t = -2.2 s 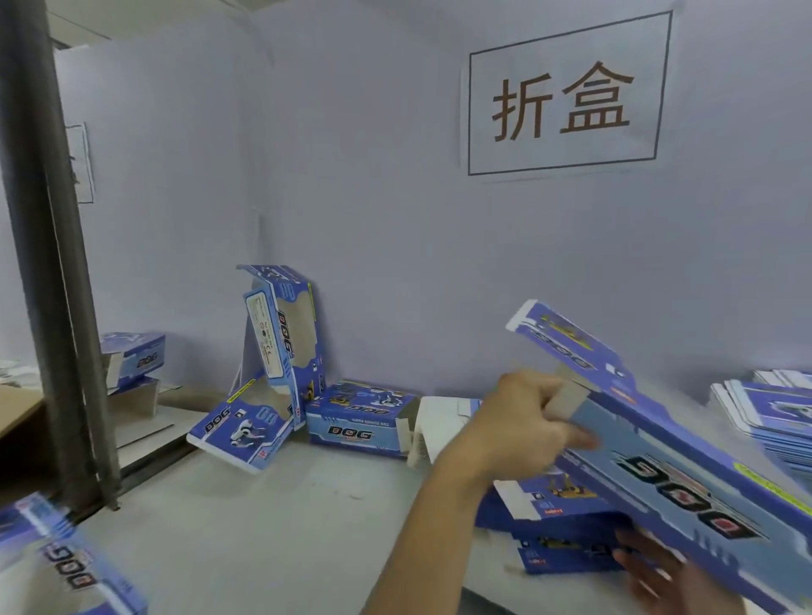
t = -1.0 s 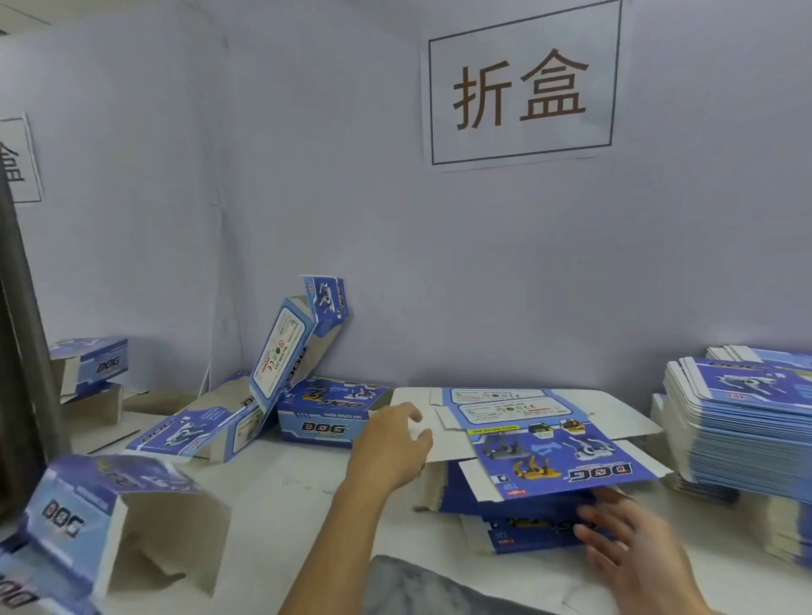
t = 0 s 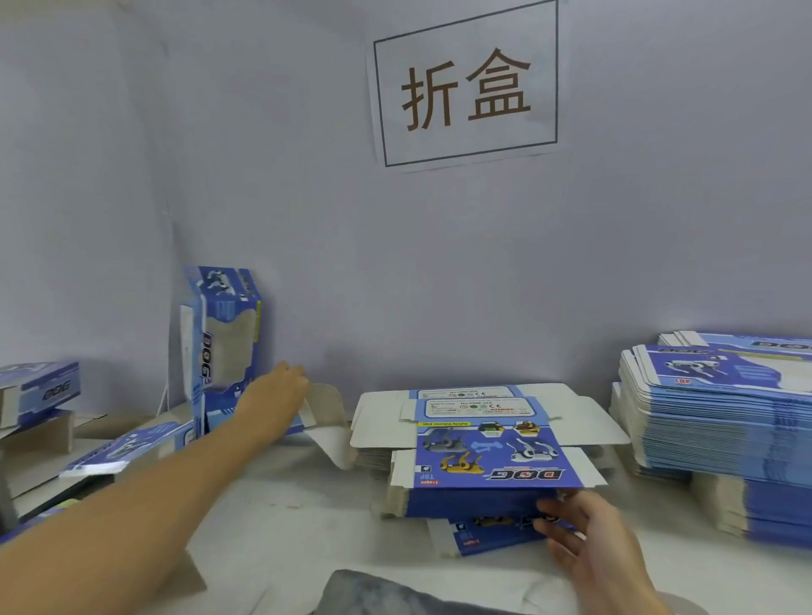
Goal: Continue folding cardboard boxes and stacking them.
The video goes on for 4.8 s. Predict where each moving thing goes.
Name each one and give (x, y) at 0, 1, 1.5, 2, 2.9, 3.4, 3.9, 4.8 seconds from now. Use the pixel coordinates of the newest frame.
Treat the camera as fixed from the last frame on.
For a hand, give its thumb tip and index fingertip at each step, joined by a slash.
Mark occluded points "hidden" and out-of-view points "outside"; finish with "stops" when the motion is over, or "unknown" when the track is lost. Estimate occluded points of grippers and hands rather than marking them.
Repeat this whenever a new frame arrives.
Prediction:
blue DOG toy box: (260, 412) (209, 391) (225, 422) (244, 457) stops
blue DOG toy box with window: (223, 340) (146, 321) (126, 354) (94, 409) (94, 409) hidden hidden hidden
blue DOG toy box: (488, 441) (488, 441) (488, 441) (488, 441) (464, 242) (537, 289) (553, 331) (508, 342)
left hand: (275, 396)/(298, 386) (240, 382)/(247, 377) unknown
right hand: (563, 496)/(549, 492) (567, 496)/(551, 488) (565, 498)/(550, 487) (564, 493)/(547, 487) (545, 454)/(551, 415) (503, 394)/(489, 292) (550, 399)/(536, 350) (546, 394)/(511, 380)

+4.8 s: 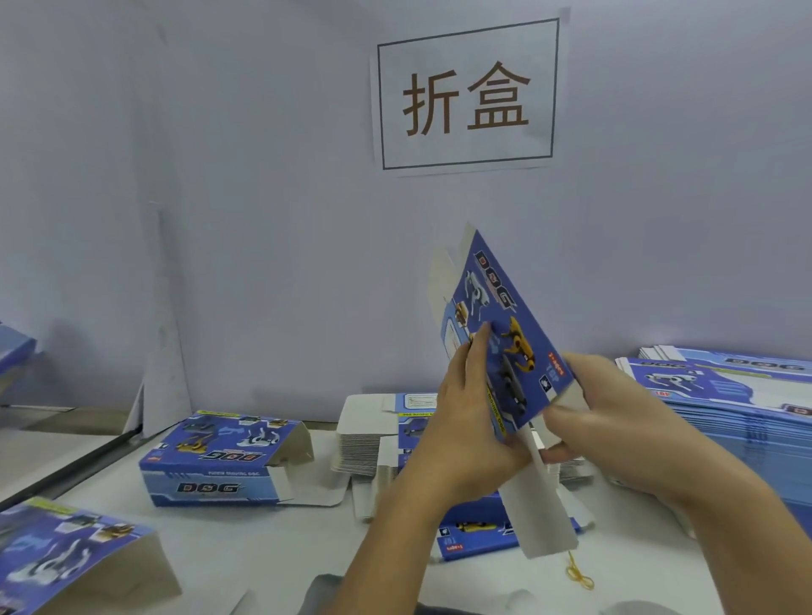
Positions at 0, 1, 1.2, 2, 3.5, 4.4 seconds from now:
blue DOG toy box: (504, 349) (548, 342) (563, 324) (494, 361) (506, 418) (515, 426)
left hand: (532, 436)/(487, 320) (488, 387)/(438, 314) (520, 388)/(497, 301) (484, 301)/(456, 300) (447, 290)/(450, 342) (435, 312)/(459, 328)
right hand: (537, 401)/(504, 387) (582, 310)/(579, 299) (581, 320)/(591, 298) (512, 367)/(550, 293) (558, 307)/(521, 329) (592, 325)/(539, 336)

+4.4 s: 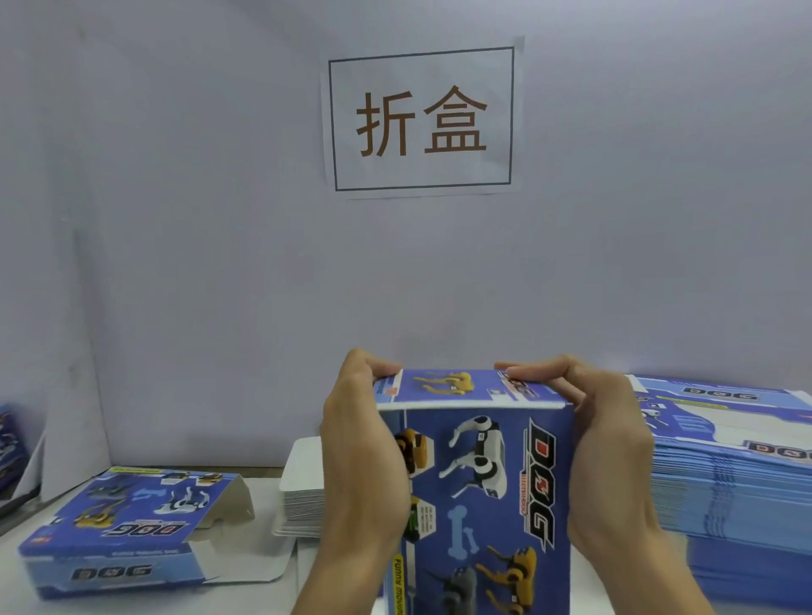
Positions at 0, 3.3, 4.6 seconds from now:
blue DOG toy box: (480, 507) (518, 552) (487, 520)
left hand: (383, 369)/(413, 382) (430, 389)/(439, 396) (408, 384)/(402, 328)
right hand: (562, 379)/(504, 390) (544, 423)/(542, 395) (538, 391)/(512, 332)

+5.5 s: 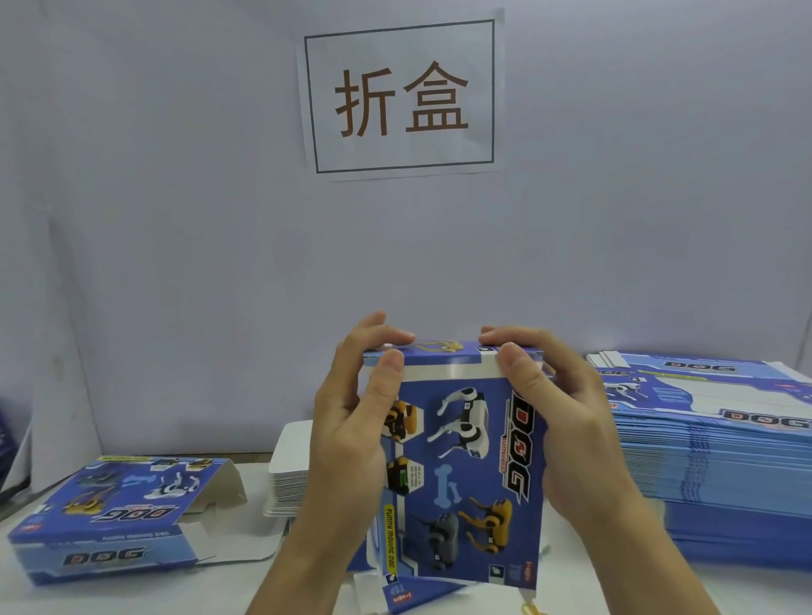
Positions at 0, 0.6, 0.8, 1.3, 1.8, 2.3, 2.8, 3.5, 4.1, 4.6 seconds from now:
blue DOG toy box: (457, 472) (450, 473) (451, 473) (459, 477) (450, 473) (453, 473) (459, 473) (460, 469) (443, 470) (439, 447)
left hand: (389, 355)/(407, 337) (383, 364)/(393, 332) (384, 366)/(392, 333) (402, 361)/(407, 352) (394, 360)/(397, 341) (393, 372)/(405, 369) (426, 374)/(430, 357) (427, 380)/(430, 343) (422, 372)/(421, 354) (410, 352)/(396, 332)
right hand: (511, 351)/(490, 348) (497, 344)/(480, 340) (499, 352)/(478, 346) (505, 350)/(489, 348) (487, 343)/(493, 346) (503, 376)/(488, 377) (482, 374)/(484, 353) (482, 378)/(484, 361) (485, 383)/(477, 370) (477, 360)/(483, 303)

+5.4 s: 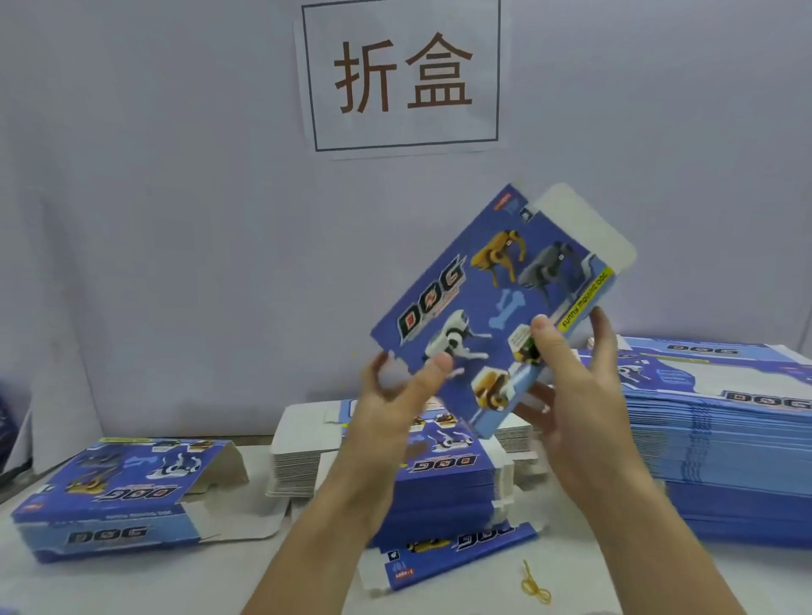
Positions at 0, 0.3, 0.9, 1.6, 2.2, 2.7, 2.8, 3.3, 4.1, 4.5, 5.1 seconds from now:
blue DOG toy box: (495, 311) (420, 434) (463, 459) (450, 507) (443, 519) (498, 498) (440, 522) (422, 537) (460, 510) (312, 301) hidden
left hand: (449, 360)/(414, 349) (374, 327)/(356, 298) (420, 363)/(416, 332) (382, 365)/(394, 336) (359, 381)/(392, 394) (368, 341)/(385, 345) (374, 358)/(381, 359) (404, 394)/(403, 377) (414, 407)/(446, 401) (323, 339)/(311, 323) (393, 484)/(386, 437)
right hand: (530, 320)/(579, 288) (468, 423)/(505, 302) (488, 354)/(476, 313) (482, 380)/(472, 348) (485, 380)/(457, 370) (475, 364)/(487, 353) (462, 359)/(456, 375) (462, 391)/(452, 374) (538, 374)/(542, 349) (590, 384)/(573, 353) (534, 407)/(510, 388)

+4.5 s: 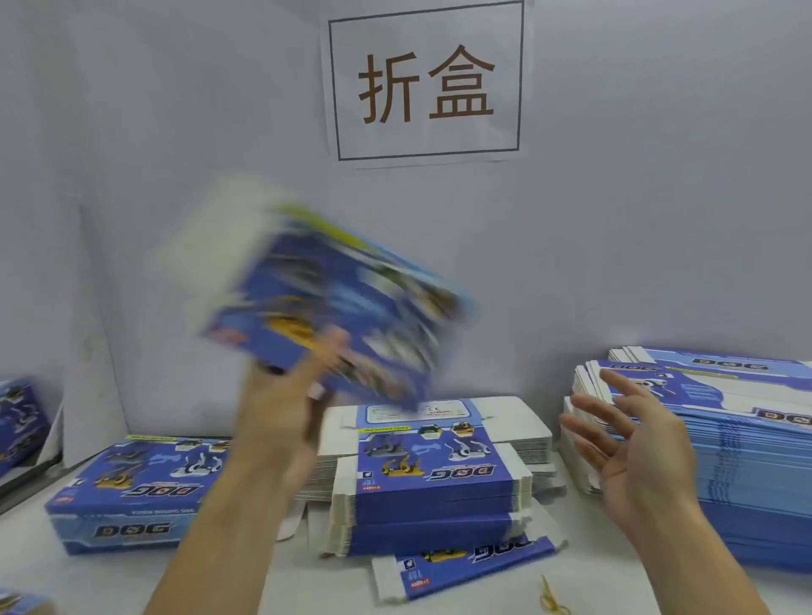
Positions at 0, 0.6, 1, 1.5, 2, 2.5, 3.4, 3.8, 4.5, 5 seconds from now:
blue DOG toy box: (425, 446) (425, 446) (422, 448) (448, 333) (510, 343) (446, 348) (462, 349) (491, 359) (461, 387) (477, 415)
left hand: (347, 345)/(334, 329) (409, 491)/(403, 444) (401, 477)/(401, 449) (401, 353)/(406, 358) (439, 418)/(469, 358) (468, 439)/(424, 331) (405, 394)/(377, 334) (428, 400)/(417, 340) (409, 337)/(366, 319) (459, 383)/(437, 326)
right hand: (612, 397)/(595, 365) (554, 419)/(530, 398) (535, 429)/(508, 413) (437, 454)/(457, 374) (514, 403)/(488, 361) (497, 435)/(453, 383) (495, 427)/(492, 294) (510, 347)/(526, 318) (481, 409)/(470, 375) (503, 362)/(566, 282)

